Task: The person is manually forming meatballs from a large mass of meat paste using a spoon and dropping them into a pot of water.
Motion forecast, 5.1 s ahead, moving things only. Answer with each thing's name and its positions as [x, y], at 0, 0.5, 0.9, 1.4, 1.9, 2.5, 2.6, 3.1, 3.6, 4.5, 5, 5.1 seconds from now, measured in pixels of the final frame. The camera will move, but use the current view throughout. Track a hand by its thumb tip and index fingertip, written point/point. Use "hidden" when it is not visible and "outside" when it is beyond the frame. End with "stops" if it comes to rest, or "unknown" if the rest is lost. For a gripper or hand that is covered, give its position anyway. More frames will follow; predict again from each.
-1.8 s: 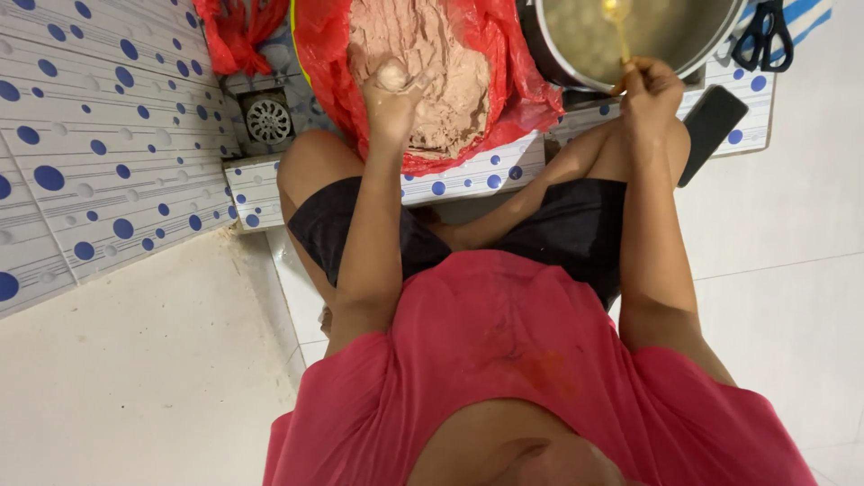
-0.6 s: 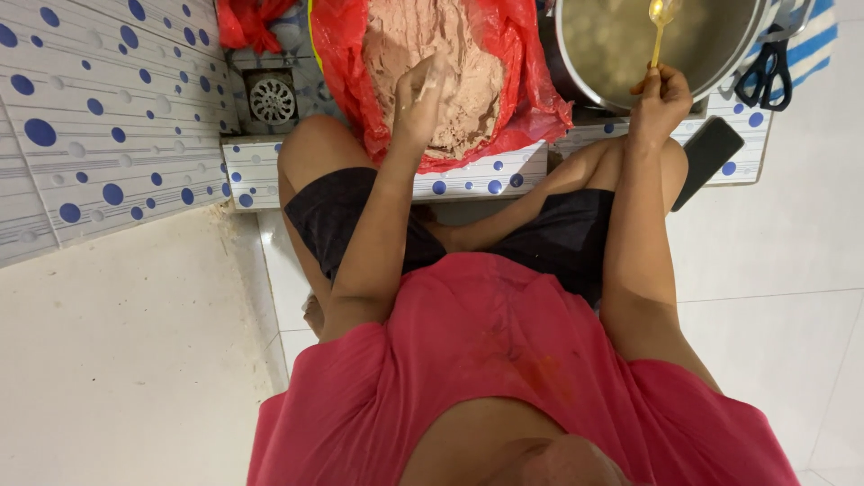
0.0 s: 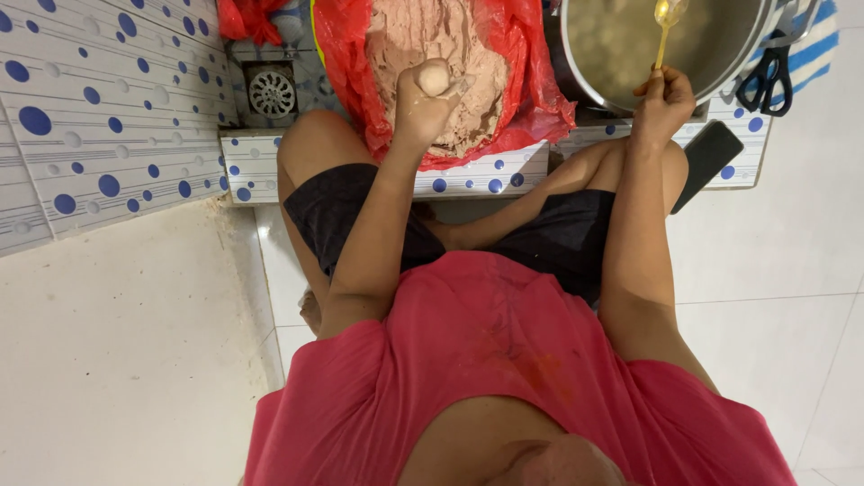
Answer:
gold metal spoon: [663, 43] [664, 44] [663, 43] [663, 43] [664, 43] [567, 55] [538, 64] [468, 79] [473, 97] [640, 42] [513, 104] [497, 130]
pink meat paste ball: [433, 78] [444, 79] [434, 79] [446, 78] [436, 78] [444, 79] [443, 79] [432, 77] [443, 84] [612, 29] hidden hidden
left hand: [468, 83]/[447, 89] [484, 88]/[470, 68] [475, 80]/[449, 88] [481, 81]/[471, 72] [475, 82]/[452, 91] [481, 92]/[468, 65] [487, 92]/[468, 68] [477, 90]/[464, 75] [450, 98]/[452, 95] [442, 84]/[427, 91] [456, 67]/[430, 74] [458, 73]/[438, 71]
right hand: [661, 70]/[652, 72] [662, 70]/[653, 71] [662, 69]/[653, 69] [662, 69]/[652, 71] [663, 69]/[652, 72] [594, 85]/[586, 78] [565, 97]/[555, 86] [513, 115]/[502, 95] [502, 121]/[494, 119] [652, 61]/[641, 57] [547, 125]/[536, 115] [524, 138]/[511, 134]

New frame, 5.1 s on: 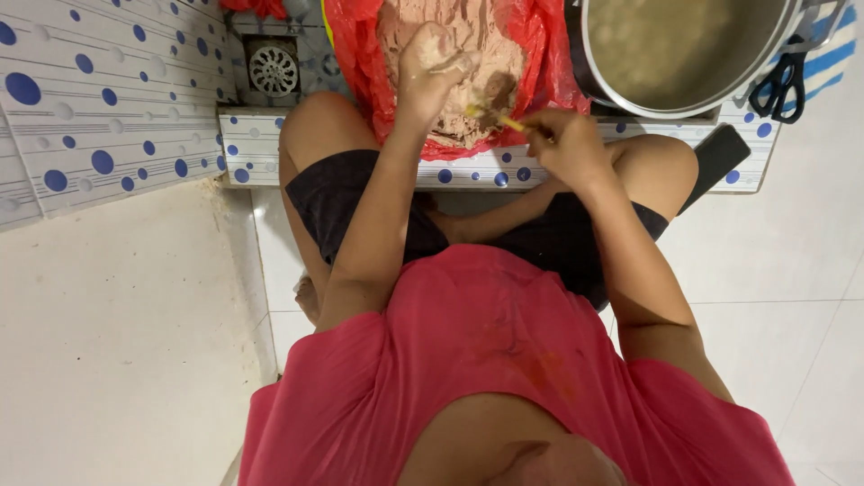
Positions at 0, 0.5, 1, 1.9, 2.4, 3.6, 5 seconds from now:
gold metal spoon: [508, 121] [508, 100] [646, 44] [667, 41] stops
pink meat paste ball: [432, 50] [455, 57] [417, 46] [452, 63] [450, 64] [460, 67] [456, 71]
left hand: [471, 59]/[451, 55] [473, 45]/[477, 44] [457, 46]/[441, 44] [491, 75]/[474, 64] [468, 46]/[472, 76] [499, 78]/[487, 53] [489, 78]/[471, 74]
right hand: [535, 131]/[521, 126] [536, 110]/[525, 111] [653, 73]/[643, 70] [664, 70]/[654, 72] stops

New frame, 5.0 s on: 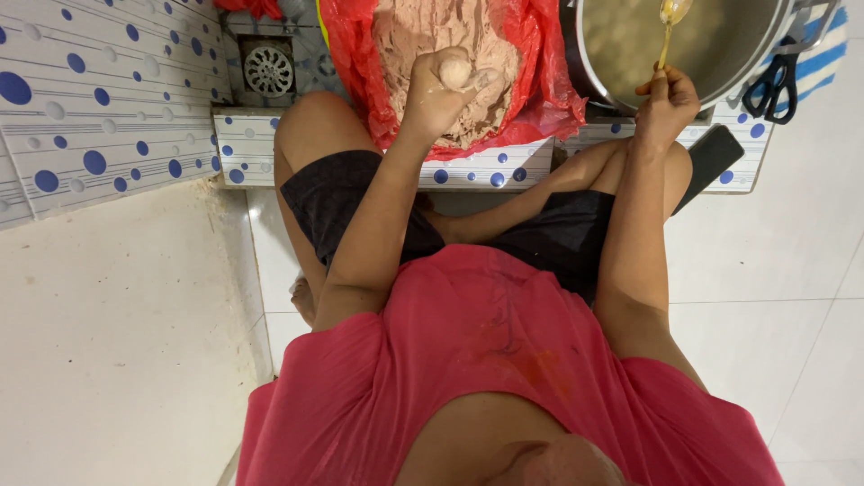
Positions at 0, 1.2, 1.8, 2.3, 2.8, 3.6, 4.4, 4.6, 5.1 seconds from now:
gold metal spoon: [667, 42] [503, 63] [487, 97] [560, 74] [659, 28] [678, 36] [686, 24] stops
pink meat paste ball: [455, 72] [451, 68] [455, 76] [536, 38] [634, 12] hidden hidden hidden hidden
left hand: [488, 79]/[470, 75] [497, 81]/[487, 69] [464, 89]/[463, 79] [438, 86]/[449, 85] [458, 69]/[443, 79] [471, 90]/[470, 33] [488, 14]/outside [478, 29]/outside [496, 24]/[494, 3]
right hand: [664, 70]/[654, 69] [539, 100]/[531, 84] [513, 127]/[508, 110] [588, 115]/[571, 102] [669, 52]/[659, 44] [672, 70]/[665, 64] [678, 62]/[671, 57] stops

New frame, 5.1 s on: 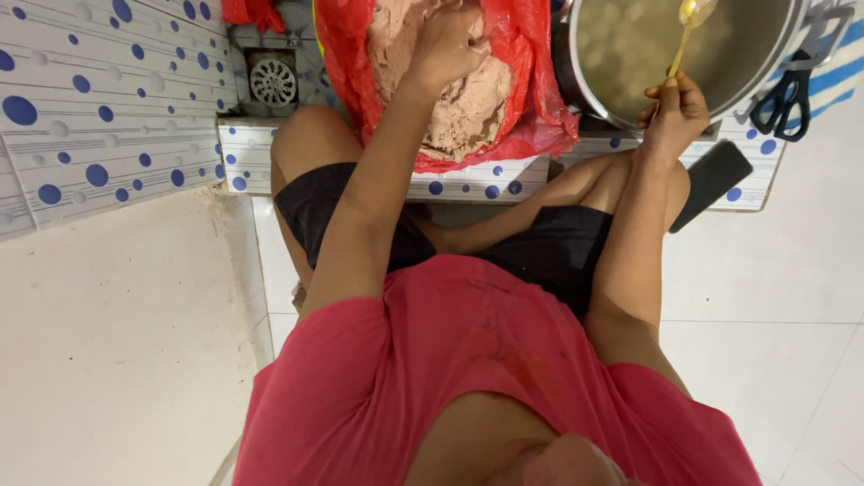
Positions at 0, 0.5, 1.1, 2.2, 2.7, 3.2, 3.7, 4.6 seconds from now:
gold metal spoon: [683, 45] [682, 47] [686, 58] [668, 81] stops
pink meat paste ball: hidden hidden hidden [408, 66] [419, 80] [435, 78] [428, 71] [432, 68]
left hand: [485, 44]/[483, 23] [484, 82]/[481, 65] [456, 123]/[474, 92] [445, 70]/[406, 38] [425, 51]/[431, 51] [472, 97]/[457, 78] [440, 49]/[444, 80] [434, 56]/[441, 66]
right hand: [675, 79]/[666, 74] [673, 81]/[666, 74] [675, 91]/[670, 81] [662, 111]/[656, 103] stops

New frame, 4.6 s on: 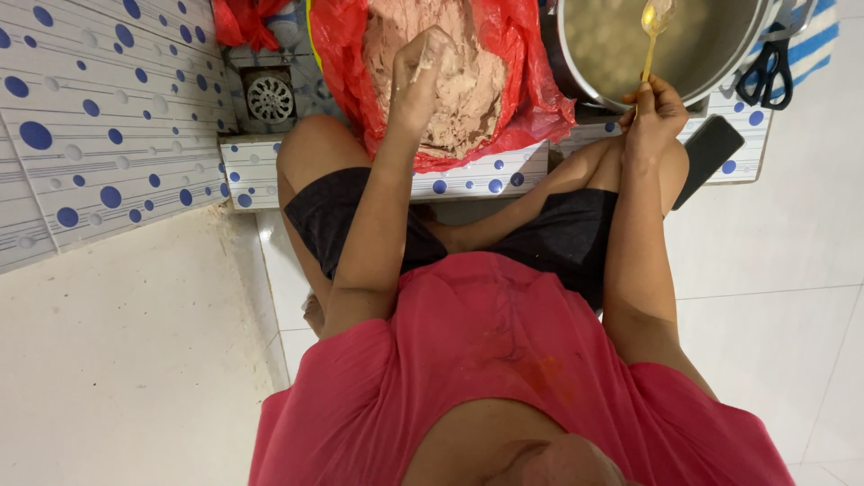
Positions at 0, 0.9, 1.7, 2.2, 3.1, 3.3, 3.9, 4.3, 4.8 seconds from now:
gold metal spoon: [651, 51] [651, 52] [652, 52] [650, 52] [649, 52] [648, 52] [654, 49] [608, 40] [487, 56]
left hand: [437, 42]/[440, 56] [454, 53]/[449, 65] [470, 60]/[441, 72] [477, 55]/[465, 55] [477, 55]/[466, 61] [484, 67]/[470, 44] [488, 70]/[459, 65] [486, 71]/[468, 48] [485, 73]/[469, 57]
right hand: [647, 83]/[641, 75] [648, 83]/[640, 76] [648, 83]/[640, 75] [647, 84]/[641, 76] [646, 83]/[639, 77] [646, 84]/[639, 76] [651, 84]/[645, 78] [622, 80]/[618, 67] [533, 94]/[515, 72]

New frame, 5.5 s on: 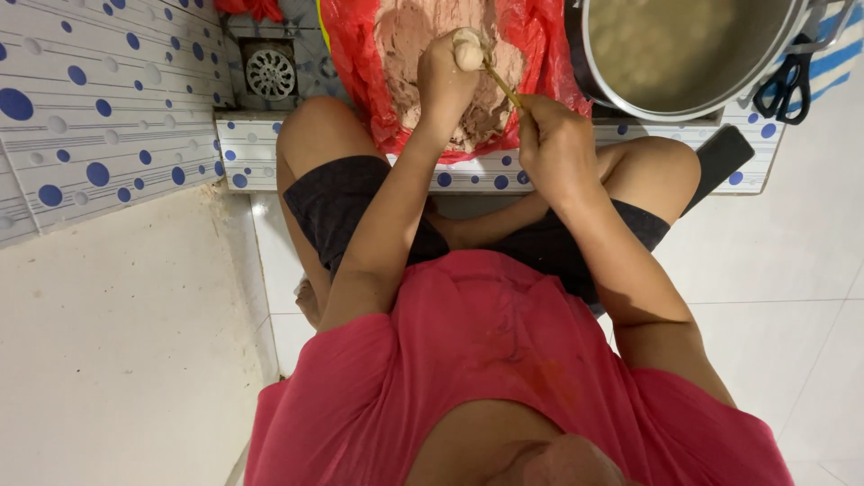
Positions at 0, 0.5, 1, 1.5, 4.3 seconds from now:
gold metal spoon: [499, 81] [587, 56] [683, 19] [677, 38] [703, 65]
pink meat paste ball: [468, 55] [564, 13] [660, 4] hidden hidden
left hand: [472, 64]/[483, 49] [466, 61]/[471, 55] [473, 43]/[459, 33] [450, 85]/[453, 38] outside
right hand: [529, 113]/[517, 97] [609, 88]/[598, 78] [688, 43]/[677, 33] [684, 60]/[672, 55] [682, 100]/[684, 88]

